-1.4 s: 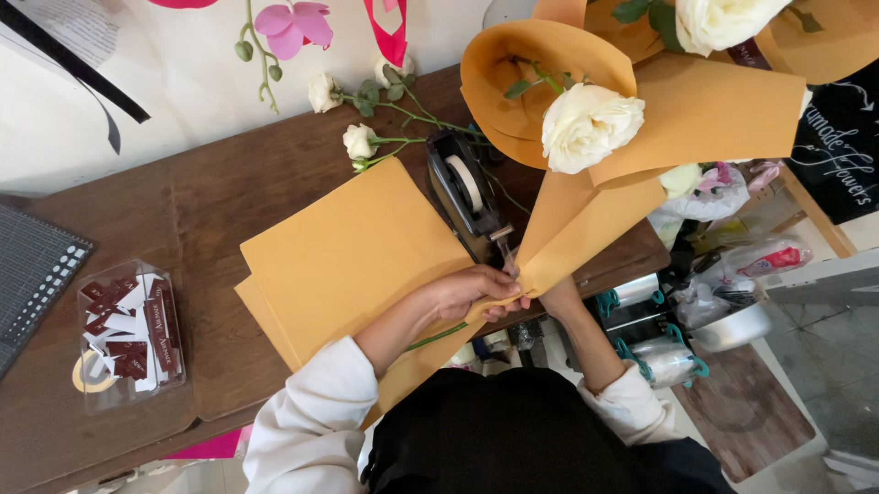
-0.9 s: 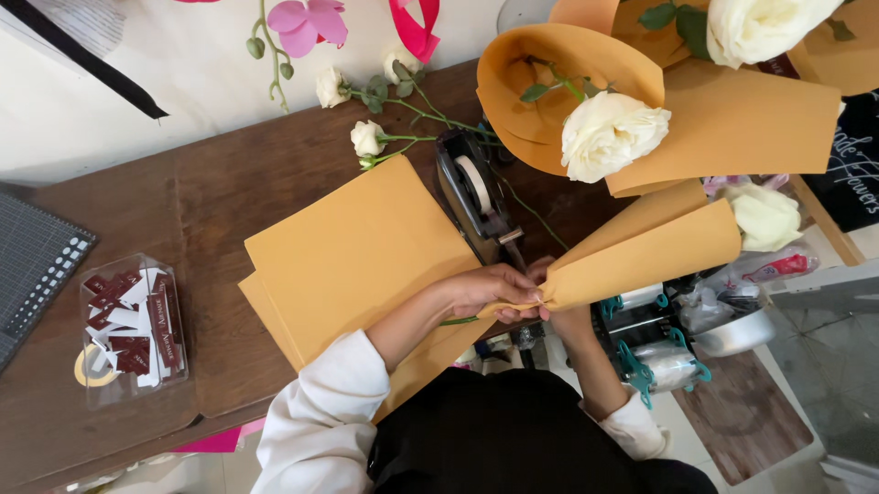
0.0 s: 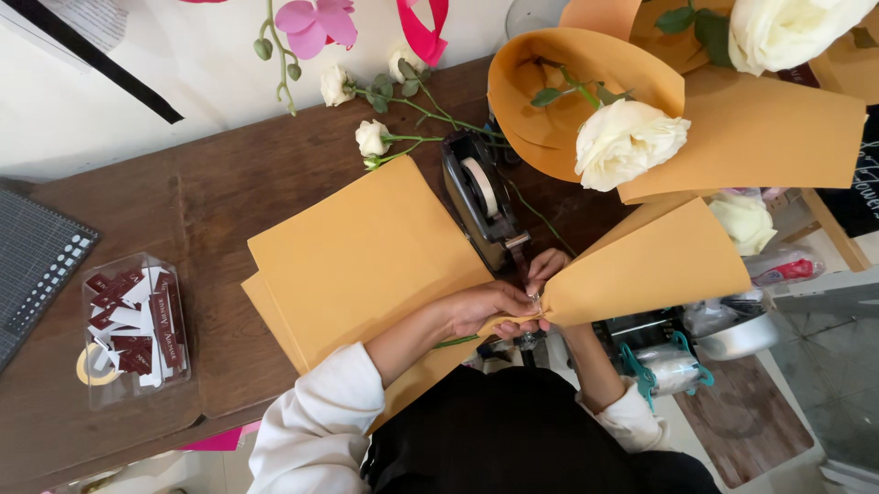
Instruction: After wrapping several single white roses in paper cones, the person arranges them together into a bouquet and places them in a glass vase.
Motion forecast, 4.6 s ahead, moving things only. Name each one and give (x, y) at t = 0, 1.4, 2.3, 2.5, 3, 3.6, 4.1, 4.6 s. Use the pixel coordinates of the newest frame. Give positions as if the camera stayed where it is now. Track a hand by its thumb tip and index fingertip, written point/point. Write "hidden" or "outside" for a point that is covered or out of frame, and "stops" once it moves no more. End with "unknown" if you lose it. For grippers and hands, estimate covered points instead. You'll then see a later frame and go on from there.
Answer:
white rose in a tan paper cone: (648, 261) (642, 243) (529, 334) (409, 278) (359, 279) (365, 274) (375, 248) (387, 244)
left hand: (541, 317)/(547, 327) (547, 305)/(541, 334) (400, 403)/(400, 432) (346, 392)/(360, 415) (357, 373)/(372, 385) (360, 369)/(371, 381) (361, 371)/(363, 369) (361, 365)/(358, 351)
right hand: (532, 331)/(518, 290) (573, 305)/(572, 321) (451, 433)/(439, 423) (386, 403)/(391, 403) (380, 380)/(388, 387) (378, 390)/(389, 399) (332, 348)/(351, 358) (326, 339)/(338, 330)

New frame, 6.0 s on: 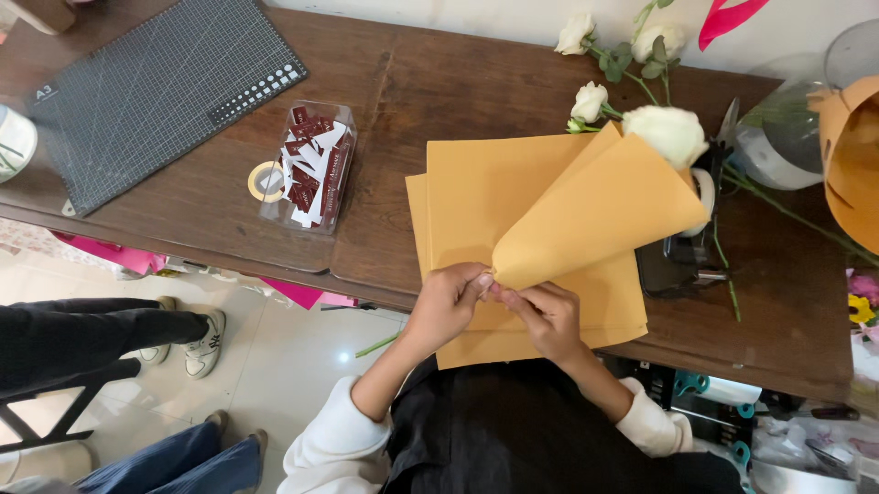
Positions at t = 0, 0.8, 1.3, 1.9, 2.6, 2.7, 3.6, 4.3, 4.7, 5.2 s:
white rose in a tan paper cone: (600, 203) (612, 177) (626, 209) (697, 281) (661, 190) (649, 175) (455, 99) (501, 115) (525, 219) (517, 231)
left hand: (492, 282)/(495, 301) (517, 291)/(522, 277) (513, 293)/(511, 322) (532, 340)/(528, 368) (504, 296)/(507, 308) (501, 294)/(506, 302) (477, 291)/(436, 247) (439, 233)/(393, 187) (454, 250)/(448, 242) (473, 265)/(456, 260)
right hand: (498, 299)/(500, 311) (523, 280)/(532, 302) (566, 295)/(567, 329) (526, 323)/(520, 325) (517, 295)/(525, 276) (513, 295)/(520, 278) (454, 272)/(468, 264) (564, 227)/(570, 222) (612, 286)/(609, 284) (602, 286)/(599, 284)

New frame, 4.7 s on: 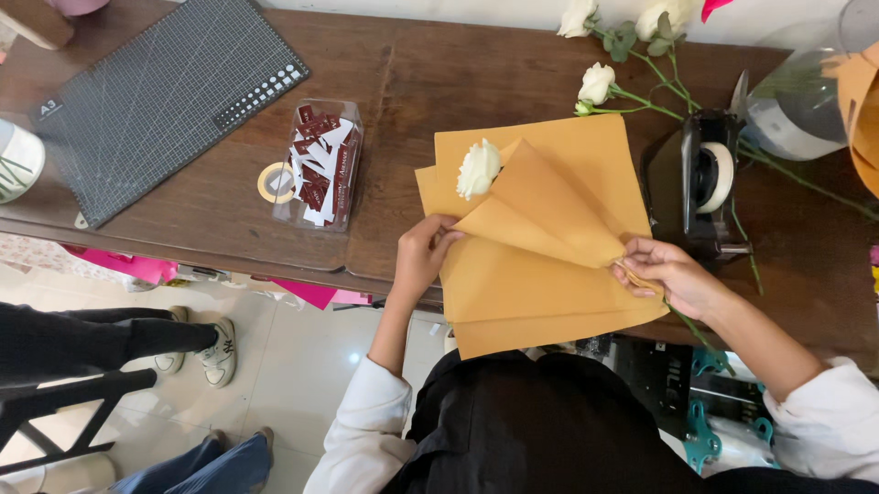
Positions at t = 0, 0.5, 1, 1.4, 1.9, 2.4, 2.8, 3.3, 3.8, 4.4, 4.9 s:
white rose in a tan paper cone: (536, 209) (528, 220) (529, 233) (530, 234) (525, 228) (526, 226) (524, 225) (514, 216) stops
maroon label sticker: hidden hidden hidden hidden hidden hidden hidden (496, 250) (520, 254) stops
left hand: (466, 243)/(459, 236) (487, 257)/(469, 254) (490, 256)/(483, 263) (491, 254)/(485, 259) (316, 214)/(319, 217) (346, 206)/(317, 206) (316, 193)/(315, 189) (480, 260)/(486, 279) (527, 281)/(536, 274) (530, 268)/(533, 274) (532, 266)/(532, 279)
right hand: (627, 271)/(624, 270) (616, 272)/(613, 270) (620, 272)/(617, 272) (609, 277)/(613, 273) (611, 278)/(614, 270) (603, 285)/(623, 248) (607, 285)/(624, 250) (523, 265)/(516, 251) (532, 252)/(524, 256) (541, 269)/(541, 262) (541, 275)/(540, 267)

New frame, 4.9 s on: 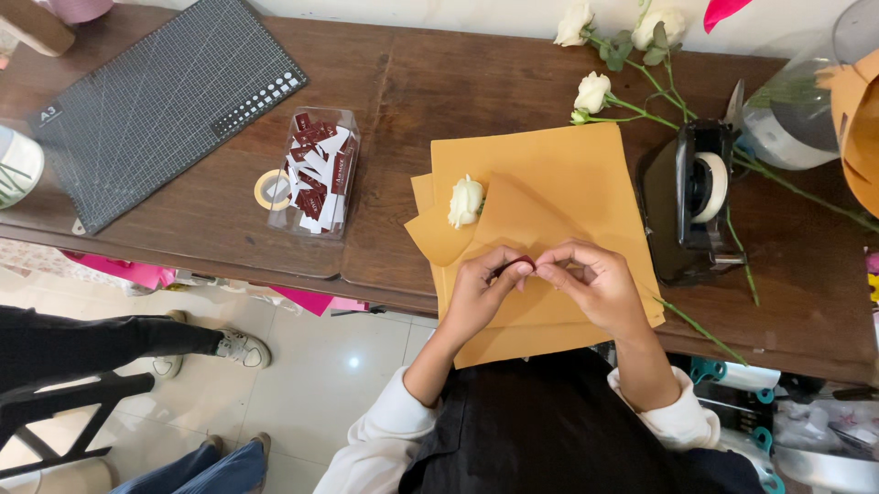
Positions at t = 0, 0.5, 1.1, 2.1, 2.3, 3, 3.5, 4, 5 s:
maroon label sticker: (519, 263) (519, 259) (524, 258) (525, 260) (525, 261) (525, 262) (525, 262) (520, 283) (496, 228)
left hand: (531, 270)/(531, 283) (530, 266)/(530, 279) (523, 260)/(529, 276) (526, 264)/(528, 281) (526, 265)/(528, 282) (525, 265)/(529, 282) (524, 264)/(526, 281) (530, 277)/(545, 259) (461, 232)/(473, 235)
right hand: (540, 278)/(539, 270) (539, 273)/(540, 268) (544, 271)/(539, 267) (543, 274)/(540, 269) (544, 273)/(540, 271) (544, 275)/(541, 273) (544, 274)/(538, 274) (544, 278)/(538, 279) (659, 439)/(600, 417)

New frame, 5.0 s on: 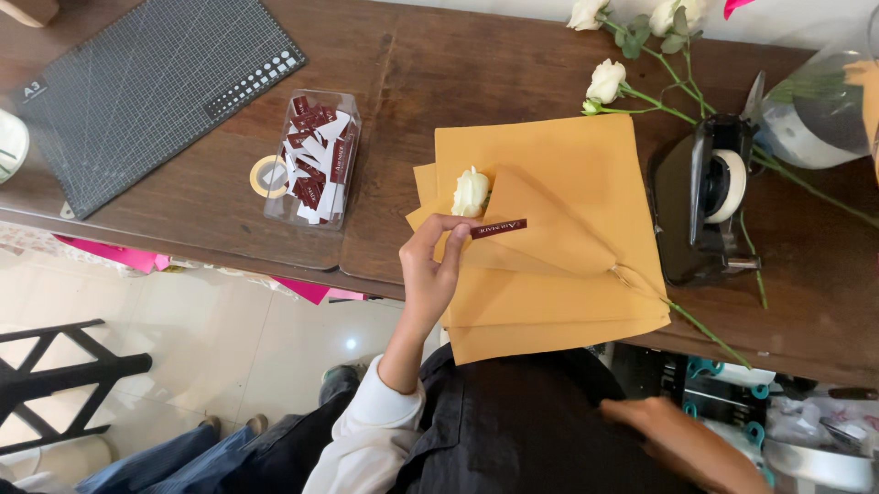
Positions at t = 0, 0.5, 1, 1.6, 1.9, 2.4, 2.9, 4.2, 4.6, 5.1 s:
white rose in a tan paper cone: (532, 226) (532, 226) (532, 226) (532, 226) (515, 228) (518, 232) (516, 235) (553, 248) (577, 277) (679, 337)
maroon label sticker: (499, 228) (496, 212) (514, 236) (548, 254) (531, 199) (511, 199) (507, 201) (507, 236) (532, 247) (679, 375)
left hand: (462, 232)/(475, 234) (453, 220)/(473, 222) (493, 247)/(490, 218) (478, 255)/(463, 222) (478, 222)/(484, 232) (496, 231)/(501, 218) (510, 229)/(506, 224) (514, 282)/(524, 235) (531, 289)/(544, 257) (630, 284)/(638, 260)
right hand: (655, 441)/(596, 417) (561, 389)/(549, 361) (589, 381)/(586, 370) (558, 254)/(558, 254) (551, 192)/(553, 187) (523, 192)/(527, 183) (516, 198)/(521, 188) (603, 296)/(610, 278) (599, 355)/(612, 345) (709, 426)/(702, 414)

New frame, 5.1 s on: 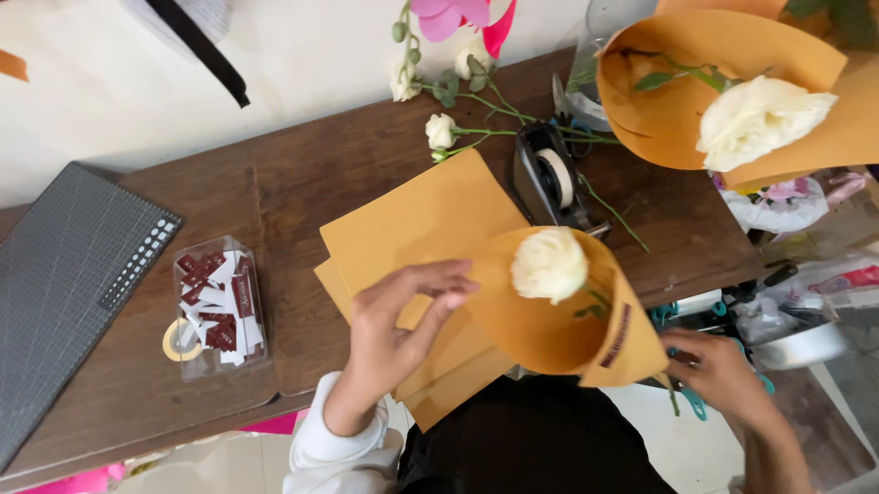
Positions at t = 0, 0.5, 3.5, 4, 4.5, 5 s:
white rose in a tan paper cone: (584, 309) outside (548, 11) (583, 32) (626, 37) (626, 37)
open white rose in a tan paper cone: (717, 93) (717, 93) hidden hidden (756, 64) (756, 64)
left hand: (463, 304)/(465, 280) (706, 233)/(771, 243) unknown
right hand: (660, 368)/(650, 361) (843, 413)/(863, 405) (692, 31)/(681, 8) (732, 36)/(708, 45) (617, 186)/(615, 170) (586, 146)/(569, 124)

